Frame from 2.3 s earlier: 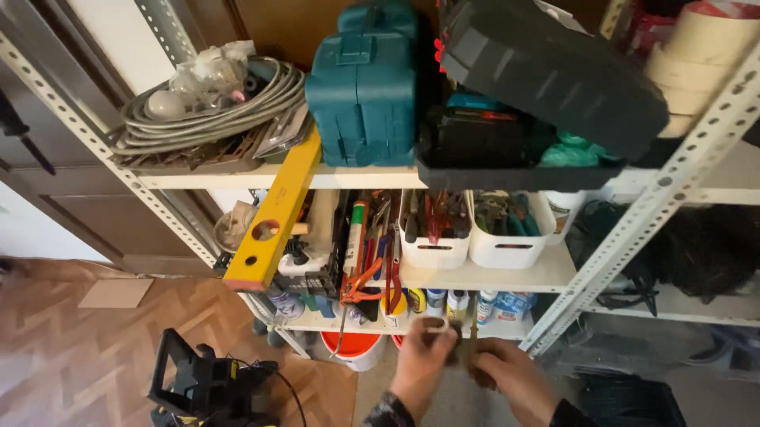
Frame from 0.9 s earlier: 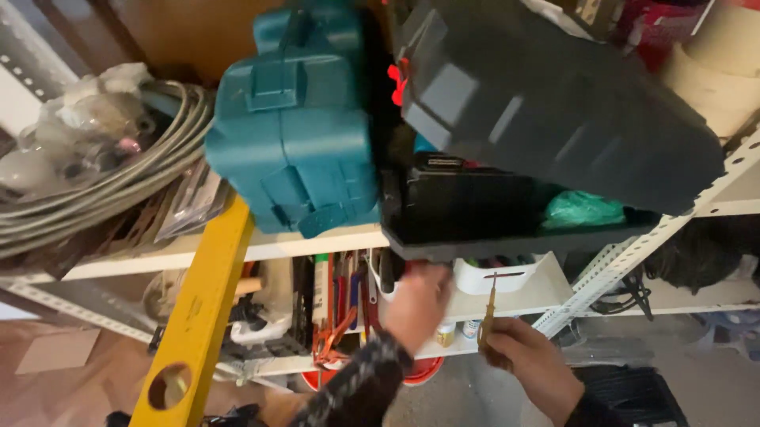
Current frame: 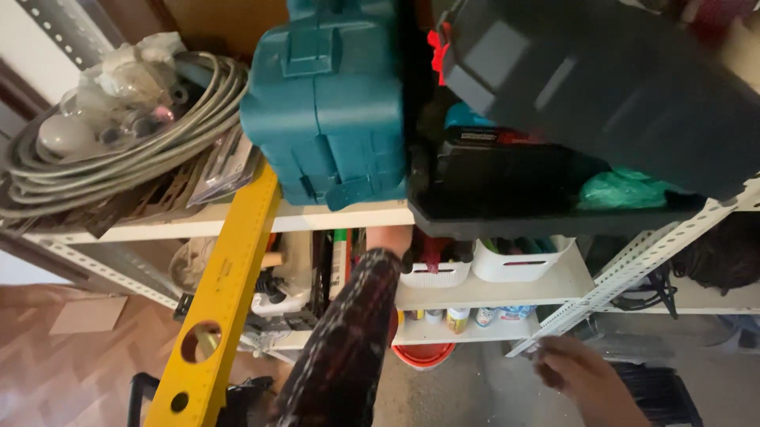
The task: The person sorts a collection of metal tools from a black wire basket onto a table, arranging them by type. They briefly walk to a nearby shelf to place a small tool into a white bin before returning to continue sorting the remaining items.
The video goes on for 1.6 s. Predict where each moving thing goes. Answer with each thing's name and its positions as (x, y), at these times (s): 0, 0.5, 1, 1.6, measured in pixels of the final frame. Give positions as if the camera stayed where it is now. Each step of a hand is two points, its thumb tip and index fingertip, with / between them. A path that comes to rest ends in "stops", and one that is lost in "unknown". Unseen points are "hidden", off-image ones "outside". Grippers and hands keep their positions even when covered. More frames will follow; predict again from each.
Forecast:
left hand: (413, 218)/(408, 214) (431, 203)/(426, 204) (409, 225)/(404, 230) outside

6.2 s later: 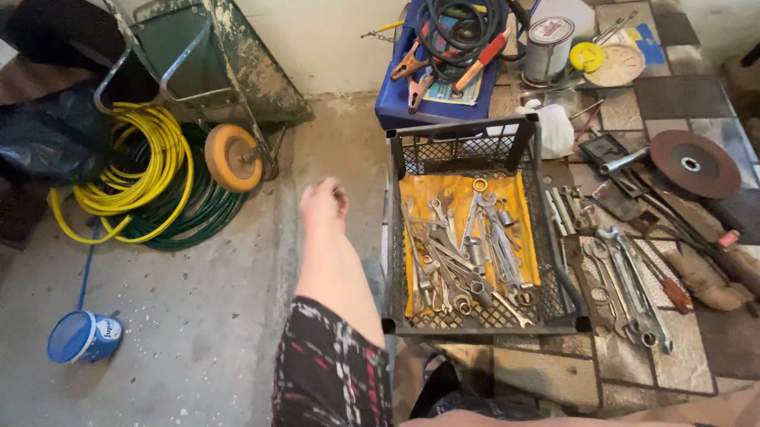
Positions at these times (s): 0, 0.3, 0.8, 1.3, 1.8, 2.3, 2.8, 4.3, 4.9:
black plastic mesh crate: (481, 231) (481, 231) (476, 234) (472, 234) (482, 232) (499, 228) (471, 233) (482, 231) (477, 230)
left hand: (341, 187)/(340, 186) (414, 242)/(415, 236) (419, 240)/(426, 245) (393, 207)/(392, 213) (429, 227)/(430, 222) (509, 237)/(498, 233) (454, 276)/(445, 272) (445, 271)/(439, 266) (399, 279)/(392, 274)

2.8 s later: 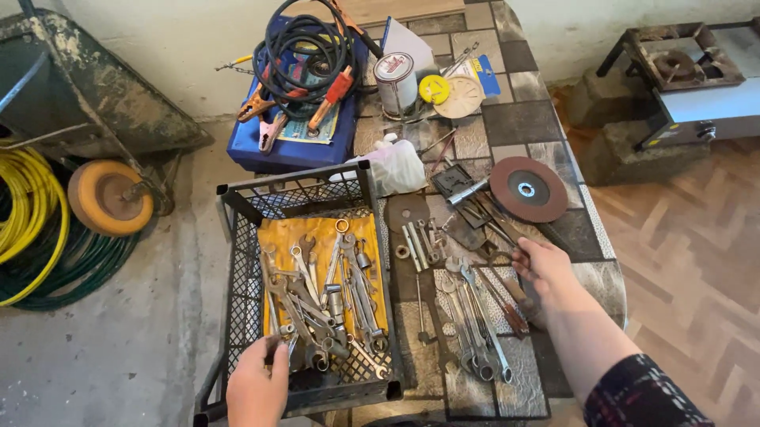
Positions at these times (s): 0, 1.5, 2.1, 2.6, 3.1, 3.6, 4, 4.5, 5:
black plastic mesh crate: (306, 294) (299, 302) (307, 293) (293, 293) (291, 292) (314, 293) stops
whitish flanged cylinder: hidden hidden hidden hidden (302, 307) (383, 250) (473, 221) (436, 227) (432, 232)
left hand: (281, 350)/(279, 342) (254, 356)/(253, 348) (225, 360)/(222, 352) (221, 364)/(221, 359) (222, 369)/(221, 358) (223, 367)/(224, 357) (219, 368)/(219, 359) stops
right hand: (520, 240)/(522, 242) (504, 257)/(522, 253) (326, 304)/(327, 296) (287, 339)/(292, 331) (289, 318)/(295, 307) (380, 264)/(376, 251) (475, 237)/(479, 231) (436, 232)/(448, 234) (426, 237)/(430, 235)

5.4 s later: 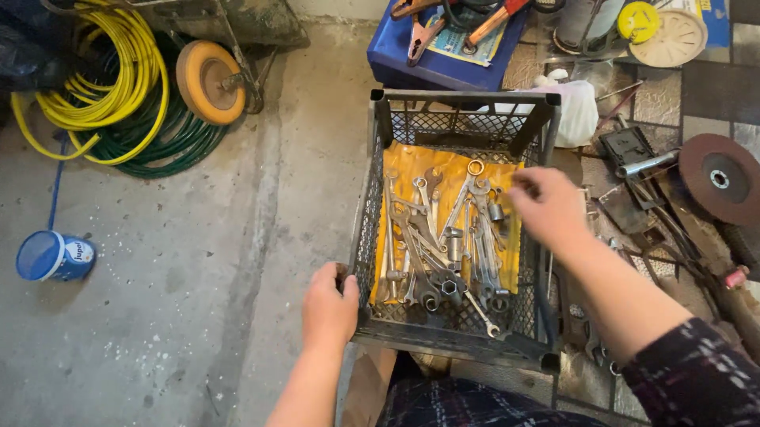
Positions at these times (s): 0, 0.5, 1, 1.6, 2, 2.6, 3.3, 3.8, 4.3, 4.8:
large steel socket: (454, 246) hidden hidden (597, 180) (553, 227) (547, 231) hidden hidden hidden (548, 230)
short steel socket: (495, 212) (495, 212) (495, 212) (495, 212) (495, 212) (495, 212) hidden hidden (529, 190) (570, 248)
left hand: (351, 279)/(346, 273) (349, 279)/(344, 283) (351, 280)/(344, 282) (354, 279)/(347, 274) (352, 280)/(345, 275) (353, 280)/(349, 276) (351, 279)/(346, 278) (350, 279)/(343, 282) (355, 278)/(347, 268) (450, 297)/(441, 283)
right hand: (513, 192)/(512, 180) (445, 252)/(459, 256) (442, 244)/(456, 249) (608, 169)/(599, 166) (553, 238)/(557, 221) (543, 243)/(553, 218) (500, 200)/(493, 192) (502, 208)/(489, 204) (522, 200)/(529, 183) (559, 256)/(564, 242)

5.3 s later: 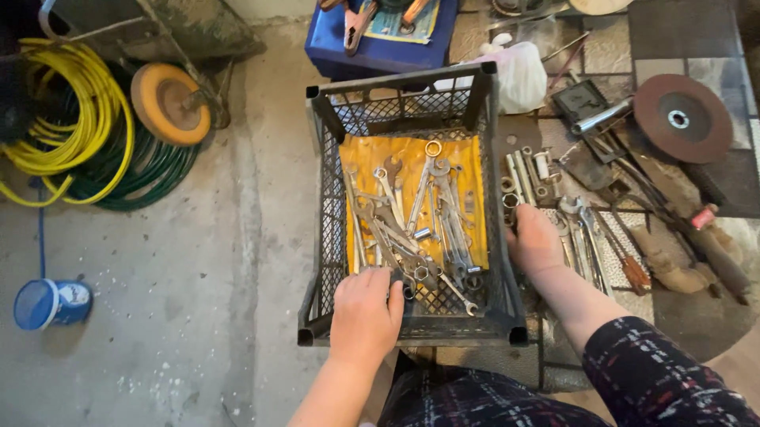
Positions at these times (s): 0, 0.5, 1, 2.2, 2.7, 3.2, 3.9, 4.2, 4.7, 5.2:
small shiny chrome socket: (423, 234) (423, 234) hidden (532, 234) (509, 238) stops
small dark steel socket: (474, 269) (474, 269) (474, 269) (474, 269) (474, 269) (474, 269) (495, 241) (507, 226) (530, 195) (519, 249)
left hand: (398, 284)/(391, 278) (403, 268)/(402, 268) (428, 235)/(434, 223) (500, 239)/(483, 235) (433, 226)/(427, 224) (433, 231)/(426, 229) (425, 225)/(420, 224) (427, 226)/(421, 227) stops
right hand: (502, 225)/(518, 228) (521, 240)/(529, 225) (588, 266)/(595, 256) (521, 247)/(529, 223) (505, 250)/(513, 232) (506, 245)/(512, 229) (459, 260)/(459, 265) (457, 260)/(460, 266) (525, 204)/(525, 184) (514, 263)/(516, 248)

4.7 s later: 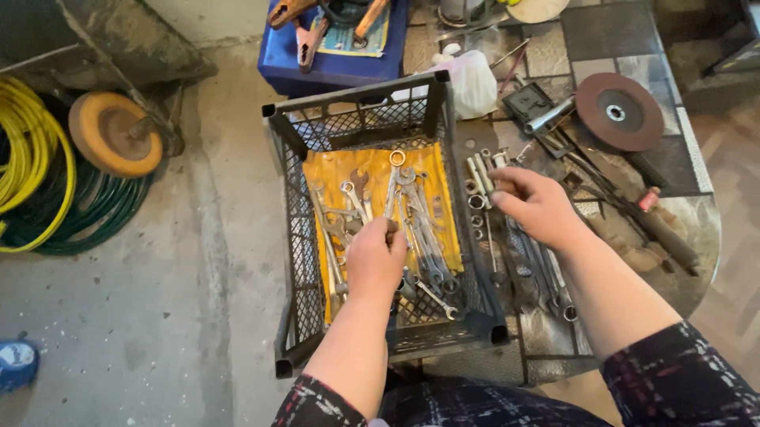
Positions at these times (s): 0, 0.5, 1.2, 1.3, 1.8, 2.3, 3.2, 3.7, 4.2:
small dark steel socket: (495, 192) (490, 247) (482, 247) stops
long combination wrench: (391, 193) (391, 193) (391, 193) (391, 193) (391, 193) (392, 183) (369, 176) (359, 184) (505, 197)
left hand: (402, 236)/(396, 234) (402, 235)/(397, 238) (393, 232)/(389, 234) (391, 232)/(386, 232) (378, 219)/(376, 215) (389, 215)/(390, 215) (389, 201)/(382, 198) (371, 186)/(366, 181) (533, 236)/(528, 223)
right hand: (491, 202)/(489, 182) (487, 260)/(488, 245) (492, 246)/(491, 233) (490, 239)/(490, 227) (448, 301)/(447, 275) (452, 296)/(450, 278) (452, 295)/(449, 274) (467, 280)/(465, 248) (528, 268)/(548, 240)

